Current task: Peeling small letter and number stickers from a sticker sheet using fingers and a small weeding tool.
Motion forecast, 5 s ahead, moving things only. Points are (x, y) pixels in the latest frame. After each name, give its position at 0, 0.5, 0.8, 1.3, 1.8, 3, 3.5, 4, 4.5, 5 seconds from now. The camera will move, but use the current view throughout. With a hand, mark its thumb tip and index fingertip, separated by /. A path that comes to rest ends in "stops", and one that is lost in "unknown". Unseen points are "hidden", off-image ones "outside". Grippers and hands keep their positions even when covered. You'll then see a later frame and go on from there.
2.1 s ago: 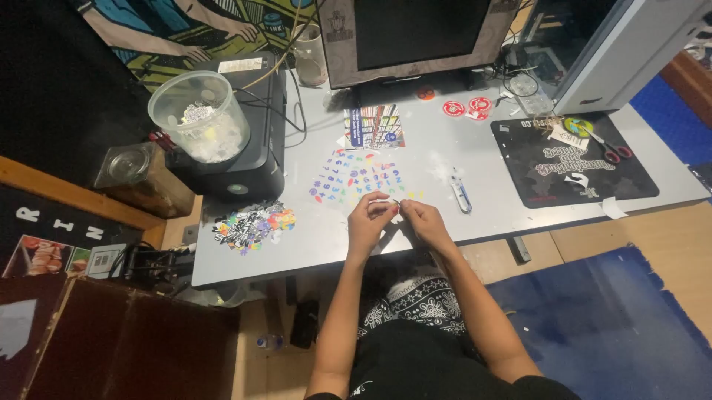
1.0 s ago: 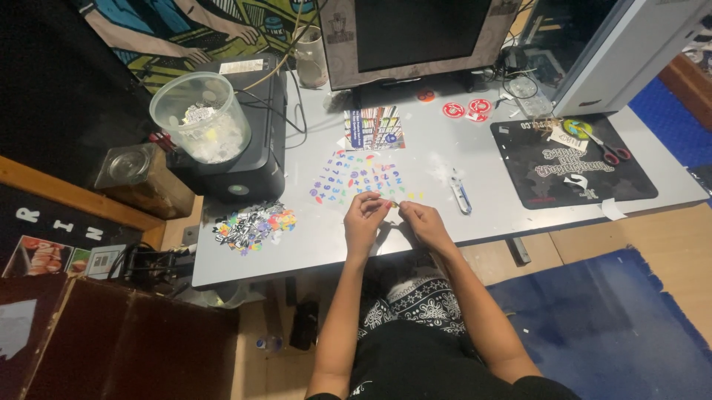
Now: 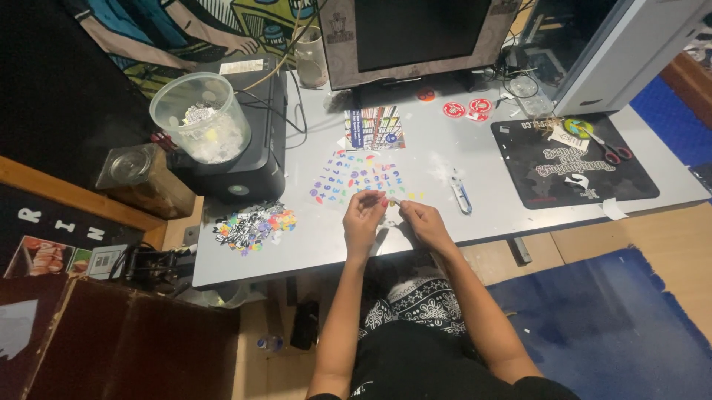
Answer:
small black thread snips: (398, 204) (398, 204) (399, 204) (398, 205) (405, 205) (426, 199) (416, 205) stops
tiny red sticker cutout: (385, 201) (390, 204) (389, 203) (392, 205) (395, 204) (398, 210) (390, 203) (398, 205) stops
left hand: (388, 200)/(376, 193) (394, 205)/(380, 201) (391, 203)/(379, 198) (395, 205)/(383, 203) (397, 208)/(390, 200) (400, 213)/(399, 205) (391, 203)/(395, 199) (397, 212)/(399, 203) (399, 208)/(401, 205) (405, 215)/(404, 204)
right hand: (402, 202)/(408, 224) (401, 201)/(407, 224) (401, 202)/(407, 224) (402, 201)/(407, 225) (405, 198)/(403, 218) (413, 196)/(412, 201) (403, 202)/(404, 204) (398, 208)/(400, 206) (401, 206)/(408, 211) (404, 202)/(408, 215)

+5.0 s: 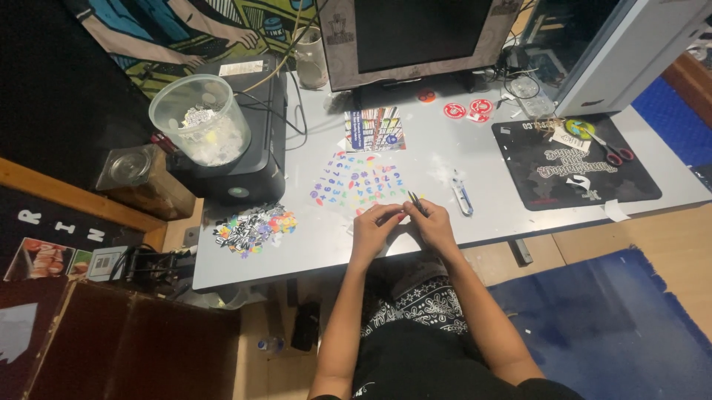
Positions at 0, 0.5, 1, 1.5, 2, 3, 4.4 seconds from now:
small black thread snips: (418, 206) (418, 205) (414, 203) (403, 210) (402, 209) (414, 205) (398, 220)
tiny red sticker cutout: (402, 210) (400, 210) (395, 208) (394, 206) (395, 207) (394, 205) (285, 218)
left hand: (404, 216)/(404, 206) (402, 213)/(400, 208) (396, 209)/(394, 204) (394, 205)/(393, 204) (396, 208)/(395, 205) (395, 208)/(396, 204) (290, 219)/(289, 218)
right hand: (404, 203)/(407, 216) (399, 205)/(404, 214) (421, 191)/(408, 211) (405, 203)/(403, 221) (404, 204)/(407, 225) (402, 205)/(402, 209) (389, 228)/(389, 220)

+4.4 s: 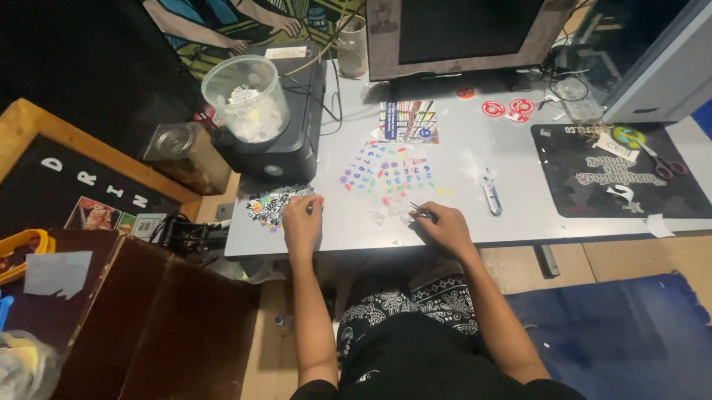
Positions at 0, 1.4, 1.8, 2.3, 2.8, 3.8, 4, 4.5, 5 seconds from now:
small black thread snips: (424, 212) (427, 212) (432, 207) (456, 200) (464, 202) (458, 196) (460, 193) (443, 198) (435, 202)
clear sheet of colorful letter and number stickers: (405, 178) (421, 183) (392, 162) (432, 190) (428, 177) (355, 163) stops
left hand: (319, 201)/(319, 200) (410, 199)/(405, 190) (383, 180)/(376, 173) (432, 227)/(423, 202) (414, 204)/(381, 171) (353, 192)/(344, 184) stops
right hand: (415, 219)/(415, 212) (420, 216)/(419, 210) (423, 211)/(424, 205) (434, 195)/(437, 203) (449, 190)/(449, 212) (443, 191)/(441, 193) (448, 190)/(449, 192) (428, 201)/(433, 191) (423, 206)/(430, 192)

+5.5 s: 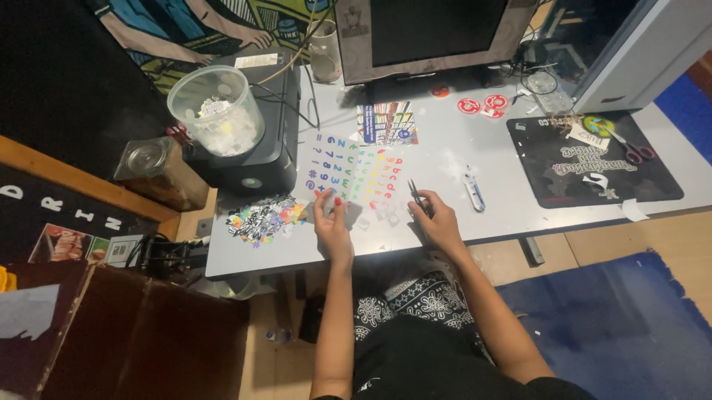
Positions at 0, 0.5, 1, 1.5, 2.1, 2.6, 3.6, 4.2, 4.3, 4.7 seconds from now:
small black thread snips: (421, 200) (418, 212) (436, 214) (442, 205) (450, 193) (411, 203) (413, 206) (442, 196) (449, 194) (458, 188)
clear sheet of colorful letter and number stickers: (336, 170) (400, 172) (421, 179) (425, 186) (407, 181) (385, 187) (392, 184) (396, 193) (385, 190) (363, 183)
left hand: (338, 199)/(328, 190) (391, 204)/(392, 193) (411, 214)/(416, 201) (413, 215)/(416, 203) (401, 204)/(397, 194) (391, 202)/(385, 185) (394, 207)/(376, 183) (371, 201)/(339, 188) (367, 200)/(333, 189) (431, 219)/(427, 213)
right hand: (411, 204)/(417, 195) (402, 213)/(409, 199) (440, 192)/(436, 198) (432, 191)/(434, 198) (439, 191)/(437, 194) (415, 201)/(409, 215) (416, 206)/(405, 212) (431, 192)/(429, 203) (438, 191)/(432, 199) (454, 187)/(439, 195)

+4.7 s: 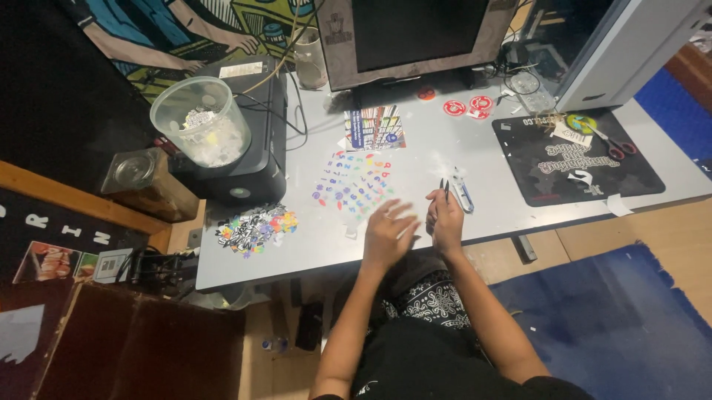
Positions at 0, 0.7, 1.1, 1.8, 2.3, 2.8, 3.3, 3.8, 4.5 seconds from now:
small black thread snips: (446, 191) (433, 197) (416, 207) (398, 208) stops
small clear piece with yellow sticker: (409, 219) (404, 211) (395, 202) (389, 194) (397, 199) (397, 200) (397, 202) (399, 200) (387, 206)
left hand: (421, 222)/(416, 217) (410, 227)/(400, 207) (389, 202)/(383, 192) (384, 203)/(380, 202) (390, 208)/(386, 205) (391, 211)/(388, 207) (393, 213)/(391, 209) (392, 210)/(389, 208) (383, 206)/(380, 203)
right hand: (442, 190)/(428, 199) (427, 194)/(417, 204) (408, 205)/(402, 203) (400, 207)/(395, 216) (402, 208)/(397, 221) (402, 208)/(400, 224) stops

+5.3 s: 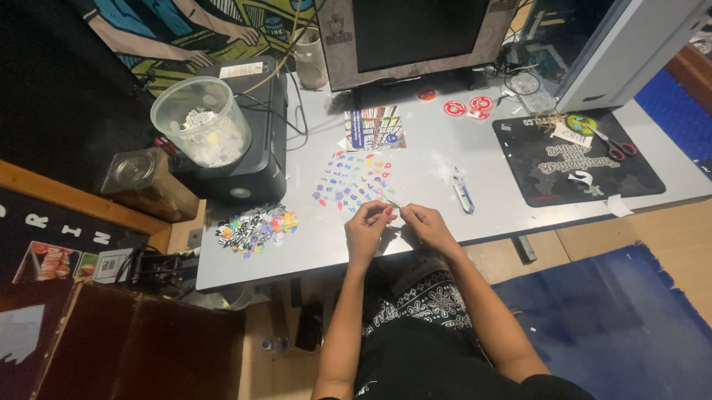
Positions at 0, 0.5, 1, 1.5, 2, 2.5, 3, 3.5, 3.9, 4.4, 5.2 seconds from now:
left hand: (393, 209)/(388, 206) (387, 208)/(383, 202) (392, 209)/(388, 207) (389, 209)/(377, 200) (390, 208)/(376, 199) (390, 209)/(374, 197) (389, 212)/(374, 200) (382, 208)/(369, 199) (386, 210)/(371, 200) (393, 210)/(377, 200) (386, 209)/(369, 201)

